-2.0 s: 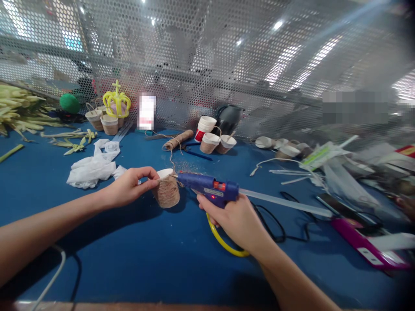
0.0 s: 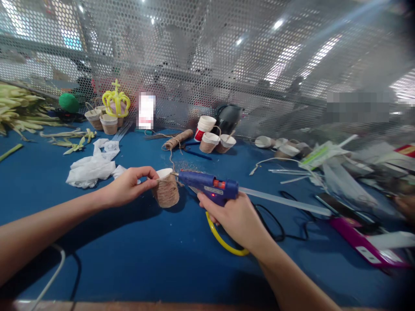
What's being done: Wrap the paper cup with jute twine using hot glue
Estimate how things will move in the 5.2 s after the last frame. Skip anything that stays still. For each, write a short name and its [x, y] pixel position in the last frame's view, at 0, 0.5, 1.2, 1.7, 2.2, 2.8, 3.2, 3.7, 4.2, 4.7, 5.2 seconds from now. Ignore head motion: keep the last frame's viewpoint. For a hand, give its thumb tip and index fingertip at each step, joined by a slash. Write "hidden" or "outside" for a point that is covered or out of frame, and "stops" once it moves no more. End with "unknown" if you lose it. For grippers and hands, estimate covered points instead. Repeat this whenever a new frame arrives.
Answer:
twine-wrapped paper cup: [167, 190] [167, 190] [167, 190] [167, 190] [165, 192] [165, 201] [165, 205] stops
blue hot glue gun: [212, 187] [211, 188] [212, 188] [214, 180] [220, 169] [221, 178] stops
jute twine strand: [172, 162] [172, 162] [172, 162] [172, 162] [172, 162] [172, 162] [182, 185] [188, 187] [184, 185] [180, 180] [179, 180]
left hand: [159, 180]/[158, 186] [159, 180]/[158, 186] [158, 181]/[157, 186] [158, 181]/[157, 186] [159, 182]/[158, 187] [161, 188]/[161, 194] [163, 191]/[161, 197] [164, 193]/[162, 199] [163, 194]/[162, 199] [161, 194]/[161, 199] [161, 197]/[164, 191]
right hand: [200, 194]/[204, 203] [198, 195]/[205, 208] [198, 195]/[205, 208] [201, 187]/[207, 202] [218, 170]/[222, 181] [176, 198]/[178, 192] [185, 195]/[189, 199] [190, 193]/[194, 198] [186, 191]/[190, 196] [182, 189]/[176, 185] [182, 191]/[175, 191]

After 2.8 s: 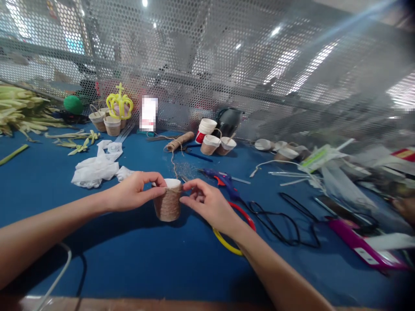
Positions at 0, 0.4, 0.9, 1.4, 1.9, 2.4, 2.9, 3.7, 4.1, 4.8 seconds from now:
twine-wrapped paper cup: [169, 201] [169, 205] [170, 206] [170, 206] [169, 207] [168, 206] [166, 209] [165, 210] [165, 211] [167, 199]
jute twine strand: [178, 176] [186, 186] [191, 188] [188, 186] [183, 181] [183, 181] [183, 181] [183, 182] [182, 182] [187, 184]
left hand: [166, 189]/[165, 195] [167, 192]/[165, 197] [168, 193]/[166, 199] [167, 194]/[166, 199] [166, 194]/[165, 199] [165, 197]/[168, 192] [173, 200]/[169, 197] [172, 197]/[166, 200] [170, 198]/[169, 198] [167, 188]/[165, 191]
right hand: [180, 199]/[182, 193] [188, 196]/[192, 200] [193, 194]/[197, 198] [189, 192]/[193, 196] [186, 190]/[179, 186] [185, 191]/[178, 192] [183, 193]/[174, 194] [183, 195]/[177, 194] [181, 195]/[177, 197] [187, 192]/[185, 192]

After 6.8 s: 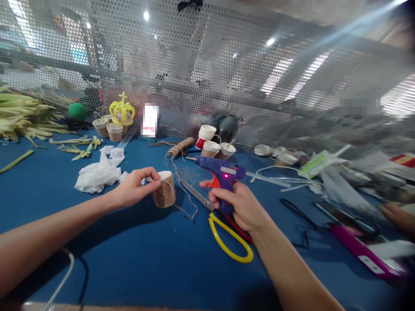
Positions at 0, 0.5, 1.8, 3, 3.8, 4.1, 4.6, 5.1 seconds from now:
blue hot glue gun: [222, 173] [210, 191] [205, 205] [203, 207] [206, 203] [206, 204] [207, 203] [208, 200]
right hand: [210, 189]/[208, 191] [195, 200]/[198, 209] [190, 212]/[194, 227] [192, 222]/[187, 216] [196, 212]/[188, 213] [194, 215]/[187, 219] [194, 212]/[193, 224] [195, 208]/[203, 229]

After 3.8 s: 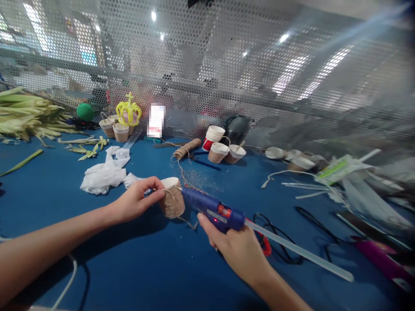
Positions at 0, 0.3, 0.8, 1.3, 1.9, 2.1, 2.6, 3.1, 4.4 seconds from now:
blue hot glue gun: [216, 212] [215, 212] [217, 211] [218, 208] [214, 212] [212, 213] [213, 213] [221, 204] [227, 188]
jute twine strand: [191, 225] [191, 225] [191, 225] [191, 225] [191, 225] [191, 225] [191, 225] [191, 225] [184, 190]
left hand: [165, 191]/[163, 197] [165, 191]/[164, 196] [164, 191]/[163, 196] [163, 191]/[163, 196] [164, 191]/[163, 196] [163, 191]/[163, 196] [164, 192]/[164, 196] [163, 191]/[162, 196] [166, 201]/[164, 203]
right hand: [204, 220]/[195, 219] [202, 222]/[194, 226] [202, 219]/[200, 232] [202, 215]/[211, 239] [203, 222]/[193, 228] [201, 224]/[190, 225] [199, 221]/[195, 234] [204, 209]/[210, 227] [176, 213]/[179, 213]

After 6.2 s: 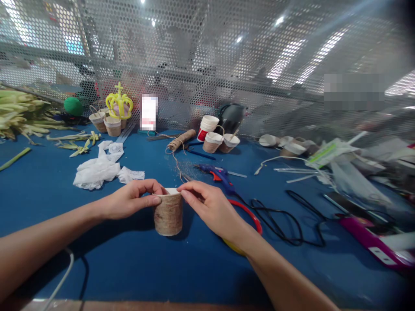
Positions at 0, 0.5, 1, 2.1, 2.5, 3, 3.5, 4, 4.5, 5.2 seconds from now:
twine-wrapped paper cup: [169, 213] [167, 213] [165, 216] [165, 219] [170, 195] [168, 193] stops
blue hot glue gun: [220, 175] [220, 175] [220, 175] [220, 175] [220, 175] [220, 174] [219, 173] [210, 184] [211, 201] [209, 203]
jute twine strand: [181, 181] [181, 182] [180, 183] [182, 185] [185, 193] [185, 205] stops
left hand: [162, 197]/[159, 202] [165, 203]/[165, 197] [172, 202]/[166, 204] [169, 202]/[169, 206] [168, 186]/[165, 190] [164, 186]/[160, 189] [162, 186]/[159, 189] [161, 183]/[157, 186] stops
right hand: [183, 191]/[177, 192] [182, 191]/[177, 196] [180, 196]/[173, 198] [179, 198]/[173, 203] [183, 202]/[183, 209] [222, 172]/[225, 178] [219, 173]/[223, 182] [197, 196]/[194, 201] [198, 212]/[194, 210] [194, 208]/[195, 201]

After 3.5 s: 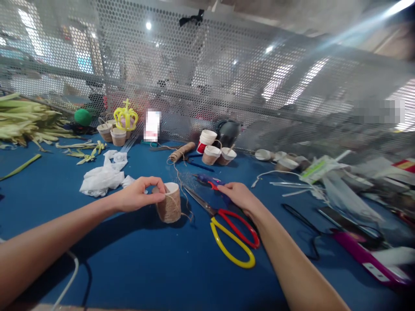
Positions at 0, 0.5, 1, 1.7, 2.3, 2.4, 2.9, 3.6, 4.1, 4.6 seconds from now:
blue hot glue gun: [217, 185] [210, 195] [210, 210] [208, 213] [209, 214] [211, 213] [212, 210] [213, 208] [209, 212] [215, 205]
right hand: [218, 186]/[221, 194] [198, 205]/[195, 210] [198, 221]/[194, 220] [195, 217]/[195, 211] [196, 219]/[194, 219] [197, 219]/[196, 218] [202, 228]/[197, 224] [199, 212]/[201, 223] [196, 220]/[197, 231] [199, 212]/[207, 231]

